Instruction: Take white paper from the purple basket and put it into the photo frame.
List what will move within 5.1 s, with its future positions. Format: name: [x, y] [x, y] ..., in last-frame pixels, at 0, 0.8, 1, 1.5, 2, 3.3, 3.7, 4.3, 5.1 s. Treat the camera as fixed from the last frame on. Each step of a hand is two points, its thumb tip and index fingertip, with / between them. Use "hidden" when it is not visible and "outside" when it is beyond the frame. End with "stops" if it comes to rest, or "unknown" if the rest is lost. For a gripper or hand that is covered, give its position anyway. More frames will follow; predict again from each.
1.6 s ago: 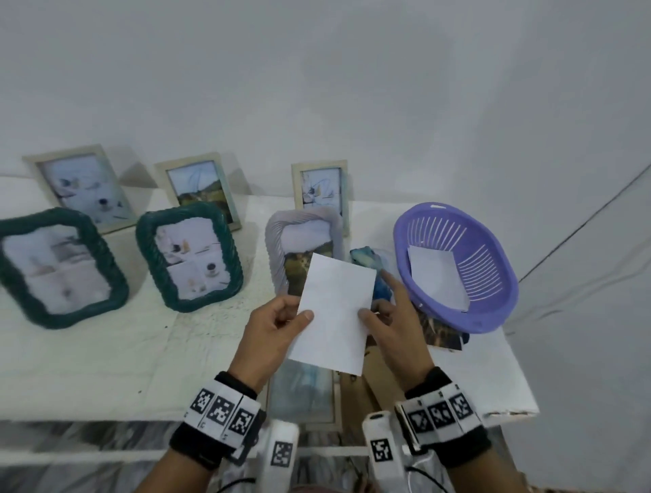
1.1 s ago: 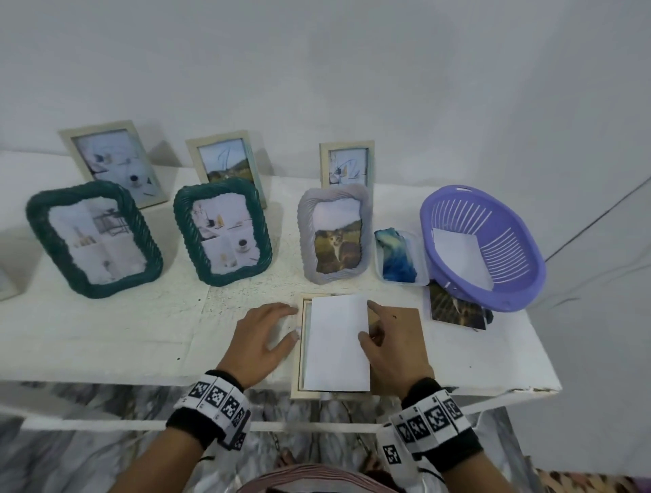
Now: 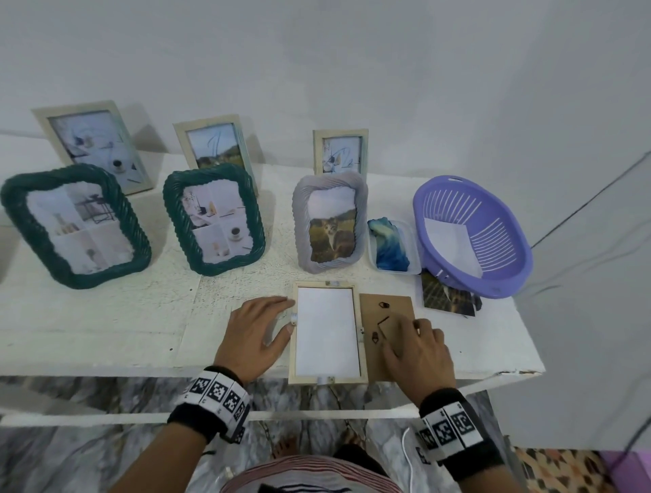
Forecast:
brown back panel: [389, 336] [333, 329] [323, 331] stops
left hand: [290, 326]/[294, 304] [290, 325]/[294, 304] [290, 324]/[293, 304] [288, 324]/[293, 303] [288, 325]/[292, 304] [287, 323]/[301, 320] stops
right hand: [385, 341]/[400, 327] [327, 340]/[346, 326] [317, 339]/[336, 332] [359, 337]/[354, 327] [348, 330]/[360, 325] [344, 295]/[334, 273] [346, 303]/[331, 283] [326, 347]/[328, 289] [319, 362]/[321, 311]

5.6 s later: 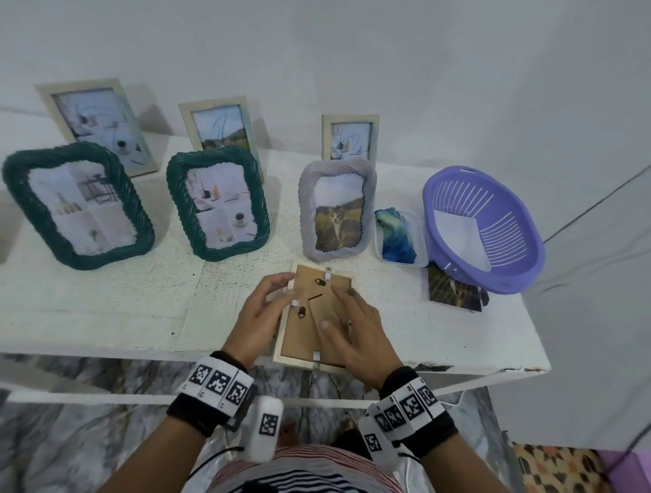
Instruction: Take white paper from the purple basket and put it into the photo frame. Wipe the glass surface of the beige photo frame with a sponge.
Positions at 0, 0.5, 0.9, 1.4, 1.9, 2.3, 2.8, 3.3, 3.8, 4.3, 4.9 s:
cat photo with white back: hidden [365, 313] [359, 311] [325, 298] [316, 290] [323, 290] [324, 289] [325, 288] [324, 289] [323, 282] [316, 273]
beige photo frame: [316, 317] [368, 314] [360, 312] [325, 298] [316, 290] [323, 288] [325, 288] [326, 287] [325, 288] [324, 281] [315, 272]
blue sponge cloth: [396, 236] [396, 236] [396, 236] [390, 221] [389, 225] [375, 269] [323, 274] [324, 276] [342, 260] [332, 247] [315, 288]
left hand: [290, 288]/[296, 277] [325, 279]/[337, 271] [327, 275]/[328, 257] [293, 261]/[297, 235] [289, 253]/[286, 223] [296, 251]/[290, 219] [303, 250]/[300, 217] [301, 249]/[298, 215] [299, 250]/[293, 216] [298, 242]/[293, 207] [287, 232]/[283, 200]
right hand: [324, 323]/[332, 288] [396, 287]/[392, 270] [402, 298]/[395, 271] [387, 234]/[389, 213] [394, 245]/[387, 222] [377, 272]/[372, 244] [326, 287]/[318, 271] [331, 294]/[326, 274] [352, 272]/[346, 263] [342, 257]/[334, 246] [322, 307]/[314, 286]

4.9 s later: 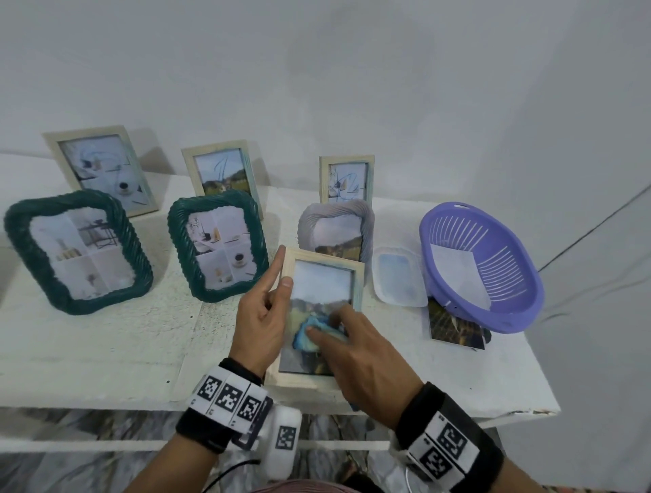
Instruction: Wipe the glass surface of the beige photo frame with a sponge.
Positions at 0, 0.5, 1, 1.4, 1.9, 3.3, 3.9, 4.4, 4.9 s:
cat photo with white back: [316, 318] [316, 317] [318, 322] [314, 319] [321, 323] [320, 309] [327, 301] [357, 296] [356, 300]
beige photo frame: [316, 318] [316, 317] [318, 322] [314, 319] [321, 323] [320, 310] [327, 302] [358, 297] [352, 306]
blue sponge cloth: [315, 333] [323, 342] [319, 335] [319, 349] [336, 315] [403, 274] [388, 266] [404, 270] [404, 270]
left hand: [288, 277]/[284, 245] [285, 276]/[279, 244] [286, 282]/[282, 251] [283, 276]/[279, 247] [291, 278]/[286, 249] [280, 277]/[273, 249] [284, 271]/[275, 240] [315, 263]/[314, 252] [371, 269]/[371, 282]
right hand: [324, 354]/[315, 331] [334, 365]/[322, 340] [329, 347]/[317, 330] [335, 348]/[318, 353] [353, 324]/[339, 321] [405, 258]/[401, 240] [389, 274]/[395, 259] [408, 276]/[380, 284] [362, 323]/[362, 282]

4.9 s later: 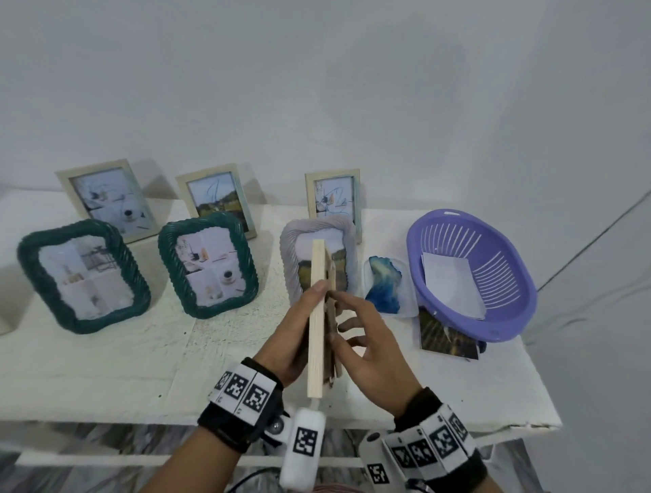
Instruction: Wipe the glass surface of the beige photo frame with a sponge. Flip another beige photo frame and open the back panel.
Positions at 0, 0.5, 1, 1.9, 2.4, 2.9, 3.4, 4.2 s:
cat photo with white back: [323, 313] [318, 316] [280, 304] outside outside outside outside outside
beige photo frame: [318, 318] [324, 315] [281, 304] outside outside outside [1, 222] [1, 222]
beige photo frame: [110, 203] [110, 203] [110, 203] [110, 203] [110, 203] [110, 203] [110, 203] [100, 195]
left hand: [332, 282]/[346, 294] [333, 286]/[319, 263] [188, 240]/[255, 255] outside outside outside outside [58, 167]/[59, 170]
right hand: [330, 335]/[329, 294] [355, 297]/[334, 302] [317, 263]/[285, 270] outside outside outside outside [117, 152]/[122, 151]

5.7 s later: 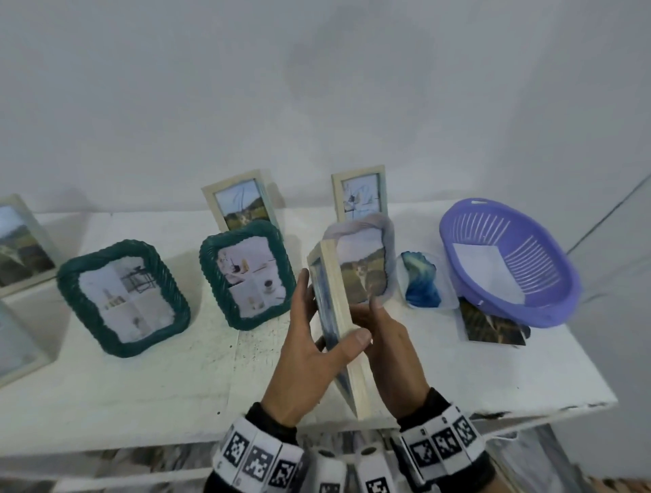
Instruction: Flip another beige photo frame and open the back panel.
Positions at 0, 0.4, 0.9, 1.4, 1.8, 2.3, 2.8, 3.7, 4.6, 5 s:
beige photo frame: [337, 327] [337, 340] [334, 378] stops
brown back panel: hidden [343, 339] [334, 379] [337, 380] stops
left hand: [367, 337]/[312, 266] [324, 343]/[298, 293] [304, 373]/[301, 358] [305, 370]/[300, 358] [311, 377]/[305, 360] [307, 367]/[298, 367] [310, 381]/[301, 373] [311, 380]/[301, 367] stops
right hand: [376, 297]/[336, 306] [384, 327]/[362, 317] [363, 391]/[357, 373] [361, 382]/[364, 378] [366, 378]/[362, 350] [367, 382]/[361, 349] [337, 338]/[352, 326] [352, 333]/[352, 320] [350, 443]/[340, 437] [336, 408]/[359, 388]

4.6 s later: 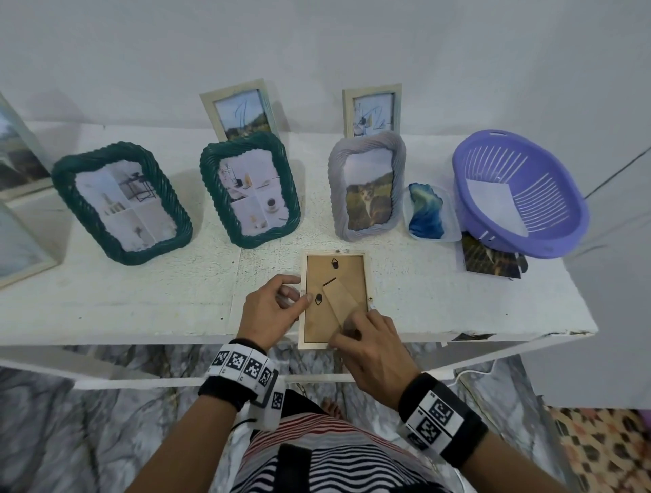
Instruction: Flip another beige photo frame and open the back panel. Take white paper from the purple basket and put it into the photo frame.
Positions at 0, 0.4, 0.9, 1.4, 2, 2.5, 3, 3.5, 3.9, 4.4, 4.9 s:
brown back panel: [336, 299] [334, 299] [350, 287] [404, 301] stops
collage photo with white back: hidden hidden [335, 299] [335, 299] [335, 299] [337, 296] [333, 287] [320, 273] [286, 268] [500, 235] [621, 220]
purple plastic basket: [520, 193] [520, 193] [520, 193] [520, 193] [520, 193] [520, 193] [520, 193] [520, 193] [520, 193] [520, 195] [555, 177]
left hand: [310, 295]/[301, 283] [308, 294]/[301, 280] [304, 294]/[298, 282] [304, 295]/[298, 282] [303, 295]/[299, 281] [304, 296]/[300, 282] [306, 280]/[303, 269] [312, 282]/[310, 277] [304, 279]/[322, 274] [406, 261]/[414, 254] [481, 242]/[473, 234]
right hand: [344, 349]/[335, 343] [333, 319]/[356, 305] [350, 303]/[370, 290] [405, 313]/[423, 298] [314, 336]/[324, 265] [313, 332]/[331, 262] [314, 319]/[332, 249] [343, 292]/[378, 239] [336, 292]/[335, 263] [508, 261]/[520, 237] [568, 215]/[568, 204]

